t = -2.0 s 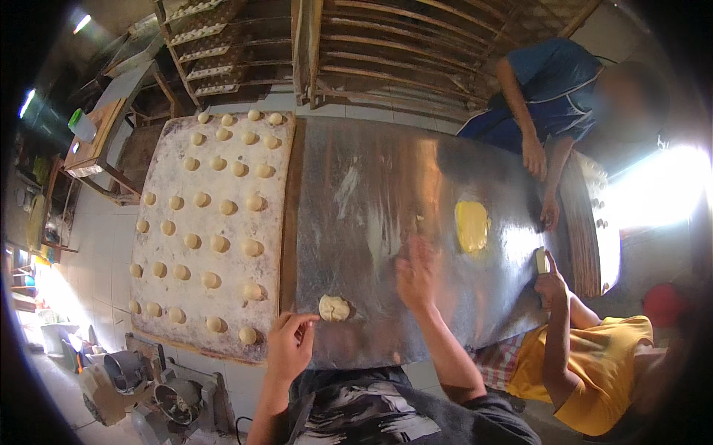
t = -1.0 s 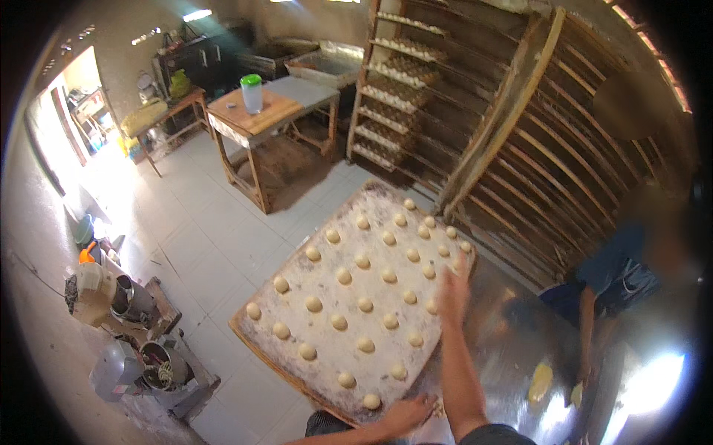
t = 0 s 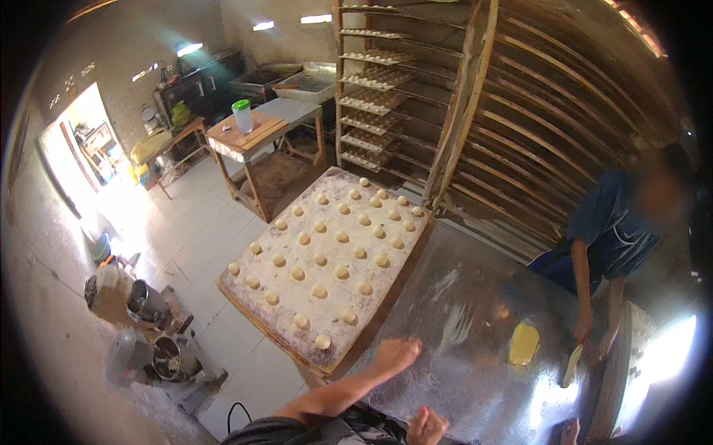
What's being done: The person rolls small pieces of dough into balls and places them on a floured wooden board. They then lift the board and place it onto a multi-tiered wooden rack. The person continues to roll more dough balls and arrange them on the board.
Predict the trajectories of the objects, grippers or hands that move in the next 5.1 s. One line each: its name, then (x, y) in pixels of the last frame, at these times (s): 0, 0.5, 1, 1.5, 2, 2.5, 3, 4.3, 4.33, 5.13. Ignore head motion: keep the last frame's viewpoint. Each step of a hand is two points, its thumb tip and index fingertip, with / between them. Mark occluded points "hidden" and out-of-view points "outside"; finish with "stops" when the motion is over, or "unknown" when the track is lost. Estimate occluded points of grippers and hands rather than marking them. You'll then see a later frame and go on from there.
lump of dough: (406, 358) (402, 347) (394, 352) (400, 358) (395, 354) (398, 353) (401, 347) (386, 346) (385, 344) hidden
small dough ball: hidden hidden hidden hidden hidden hidden hidden (386, 129) (380, 121) (337, 183)
left hand: (424, 354)/(414, 352) (409, 359)/(429, 343) (435, 361)/(426, 366) (395, 358)/(393, 352) (387, 351)/(387, 347) (403, 359)/(402, 359) (422, 352)/(420, 350) (387, 346)/(391, 339) (385, 343)/(389, 337) (418, 363)/(421, 349)
right hand: (415, 408)/(425, 403) (430, 400)/(432, 394) (437, 384)/(432, 395) (445, 396)/(456, 377) (442, 358)/(453, 343) (421, 357)/(424, 341) (406, 352)/(406, 334) (375, 141)/(377, 133) (365, 141)/(367, 132) (406, 367)/(403, 360)

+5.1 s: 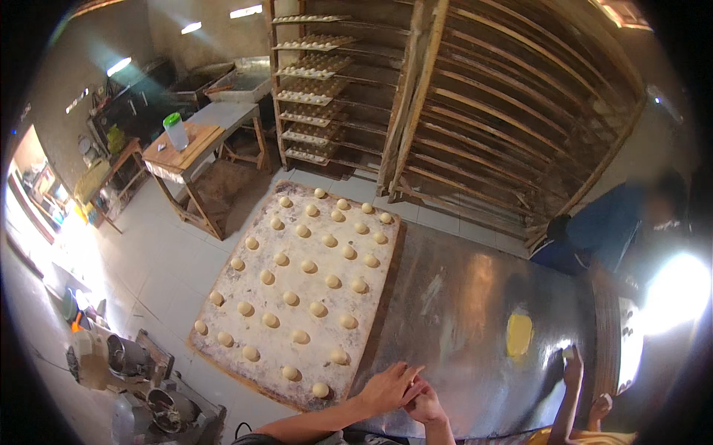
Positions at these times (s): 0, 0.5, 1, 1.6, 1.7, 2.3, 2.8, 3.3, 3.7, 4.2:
lump of dough: hidden hidden (388, 364) (398, 373) (398, 373) (397, 377) (389, 379) (391, 381) (390, 374) (390, 374)
small dough ball: hidden (440, 426) (453, 390) (459, 397) (460, 398) hidden hidden hidden hidden hidden
left hand: (421, 385)/(420, 370) (406, 358)/(401, 351) (396, 377)/(400, 372) (421, 396)/(415, 393) (432, 399)/(425, 396) (394, 368)/(396, 366) (385, 374)/(381, 372) (381, 376)/(383, 366) (374, 366)/(375, 361) (339, 375)/(341, 366)
right hand: (407, 386)/(402, 379) (445, 414)/(439, 423) (452, 385)/(466, 367) (453, 407)/(453, 401) (462, 397)/(458, 397) (459, 380)/(473, 365) (439, 382)/(457, 365) (453, 359)/(472, 345) (436, 357)/(454, 343) (462, 357)/(477, 344)

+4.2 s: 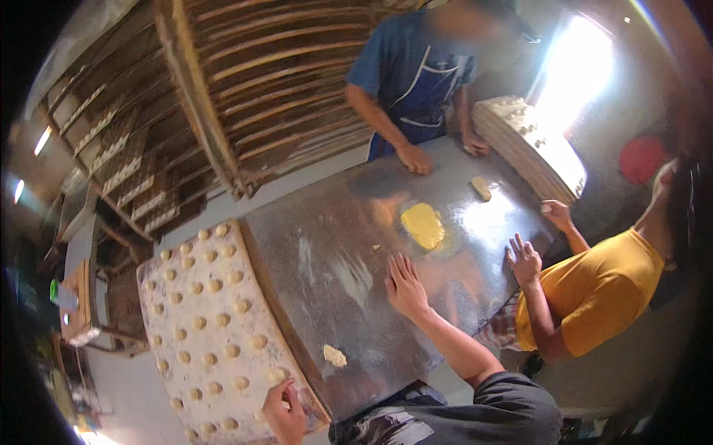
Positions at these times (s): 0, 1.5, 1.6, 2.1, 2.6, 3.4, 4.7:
floured wooden board: (212, 339) (212, 339) (212, 339) (212, 339) (212, 339) (218, 340) (232, 384)
left hand: (297, 390)/(293, 380) outside outside (202, 434)/(201, 428) (166, 371)/(168, 365) (176, 272)/(184, 274) (215, 273)/(225, 268)
right hand: (388, 284)/(391, 264) (242, 308)/(239, 295) (277, 341)/(275, 334) (156, 418)/(152, 409) (150, 402)/(155, 401) (163, 329)/(167, 324) (176, 418)/(183, 404)

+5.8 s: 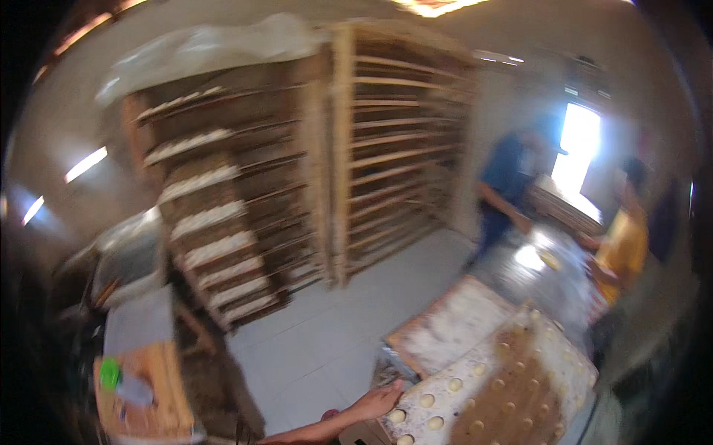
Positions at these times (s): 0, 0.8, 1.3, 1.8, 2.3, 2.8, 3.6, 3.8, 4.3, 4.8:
floured wooden board: (501, 389) (296, 294) (314, 209) (315, 106) (289, 88) (262, 87) (259, 85) (262, 82) hidden hidden
left hand: (399, 384)/(396, 395) (207, 326)/(221, 342) (225, 282)/(221, 260) (233, 138)/(219, 114) (247, 96)/(241, 84) (221, 91)/(227, 87) (211, 91)/(215, 90) (208, 91)/(209, 89) (306, 177)/(308, 174) (381, 268)/(383, 273)
right hand: (534, 442)/(510, 440) (405, 283)/(387, 301) (420, 184)/(400, 213) (400, 70)/(383, 105) (374, 61)/(354, 78) (339, 71)/(333, 73) (322, 69)/(319, 75) (316, 71)/(315, 78) (307, 184)/(308, 177) (441, 348)/(446, 354)

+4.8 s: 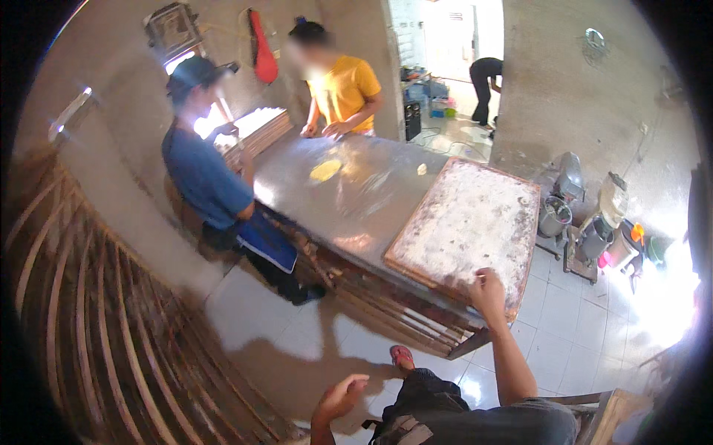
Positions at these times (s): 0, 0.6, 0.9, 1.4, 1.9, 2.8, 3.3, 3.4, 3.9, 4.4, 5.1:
left hand: (363, 385)/(363, 381) (409, 219)/(401, 215) (423, 193)/(418, 186) (442, 188)/(445, 184) (423, 180)/(424, 178) (406, 245)/(412, 230) (362, 233)/(359, 239) (350, 222)/(347, 228) (334, 230)/(336, 228) (349, 217)/(347, 220) (344, 212)/(345, 227)
right hand: (477, 281)/(478, 276) (521, 284)/(531, 288) (526, 286)/(532, 298) (498, 270)/(503, 266) (425, 267)/(428, 263) (406, 247)/(397, 254) (358, 236)/(358, 252) (342, 240)/(347, 252) (356, 253)/(363, 238) (360, 237)/(358, 245) (361, 234)/(367, 219)

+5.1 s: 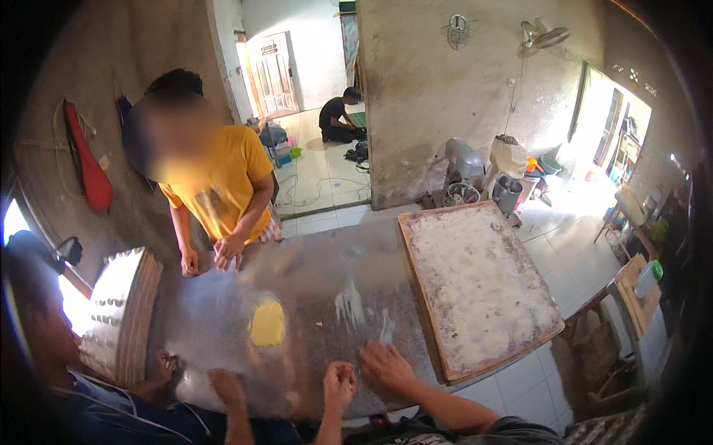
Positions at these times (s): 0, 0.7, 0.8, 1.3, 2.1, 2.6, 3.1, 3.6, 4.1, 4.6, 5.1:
lump of dough: hidden hidden hidden (314, 398) hidden hidden (328, 419) (375, 410) (423, 395) hidden hidden
small dough ball: hidden hidden hidden hidden hidden hidden hidden (405, 292) (457, 357) stops
left hand: (344, 363)/(354, 374) (310, 358)/(313, 361) (315, 361)/(316, 364) (324, 385)/(327, 394) (314, 388)/(322, 395) (312, 389)/(321, 397) (322, 404)/(326, 407) (374, 397)/(381, 399) (409, 393)/(416, 384) (323, 421)/(329, 410) (322, 410)/(332, 403)
right hand: (374, 367)/(368, 348) (386, 394)/(392, 399) (391, 364)/(395, 355) (367, 374)/(368, 353) (369, 346)/(370, 325) (372, 349)/(373, 329) (382, 332)/(382, 313) (404, 310)/(402, 292) (458, 397)/(468, 371) (366, 365)/(366, 345) (373, 366)/(369, 351)

